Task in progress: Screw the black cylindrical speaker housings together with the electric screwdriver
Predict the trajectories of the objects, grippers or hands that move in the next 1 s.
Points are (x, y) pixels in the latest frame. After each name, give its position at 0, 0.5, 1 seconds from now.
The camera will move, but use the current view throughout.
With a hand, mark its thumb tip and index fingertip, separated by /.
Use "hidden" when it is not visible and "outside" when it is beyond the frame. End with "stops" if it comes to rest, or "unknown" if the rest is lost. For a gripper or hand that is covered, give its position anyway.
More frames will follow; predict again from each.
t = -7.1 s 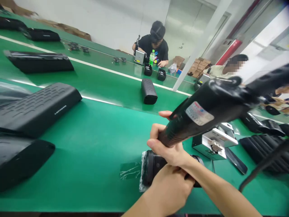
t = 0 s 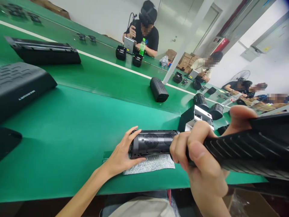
black cylindrical speaker housing: (154, 143) (152, 144) (144, 144)

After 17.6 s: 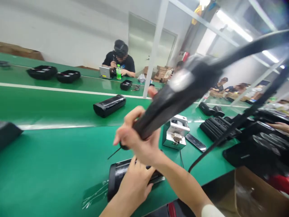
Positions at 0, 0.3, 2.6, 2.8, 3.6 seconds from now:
black corded electric screwdriver: (172, 99) (240, 107) (194, 156) (193, 157) (211, 103)
black cylindrical speaker housing: (135, 176) (131, 163) (134, 175) (132, 176) (130, 167)
left hand: (151, 179)/(157, 161) (139, 166)/(154, 154) (164, 168)/(167, 153) (164, 169)/(167, 153) (148, 167)/(153, 152)
right hand: (110, 136)/(132, 125) (203, 111)/(213, 111) (171, 164)/(176, 166) (172, 164)/(183, 168) (187, 114)/(195, 114)

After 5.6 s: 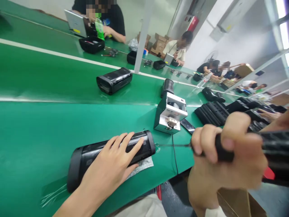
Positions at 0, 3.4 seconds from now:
black corded electric screwdriver: (257, 149) (193, 141)
black cylindrical speaker housing: (112, 159) (123, 150)
left hand: (133, 157)/(141, 139) (102, 171)/(105, 172)
right hand: (220, 124)/(226, 138) (168, 136)/(172, 139)

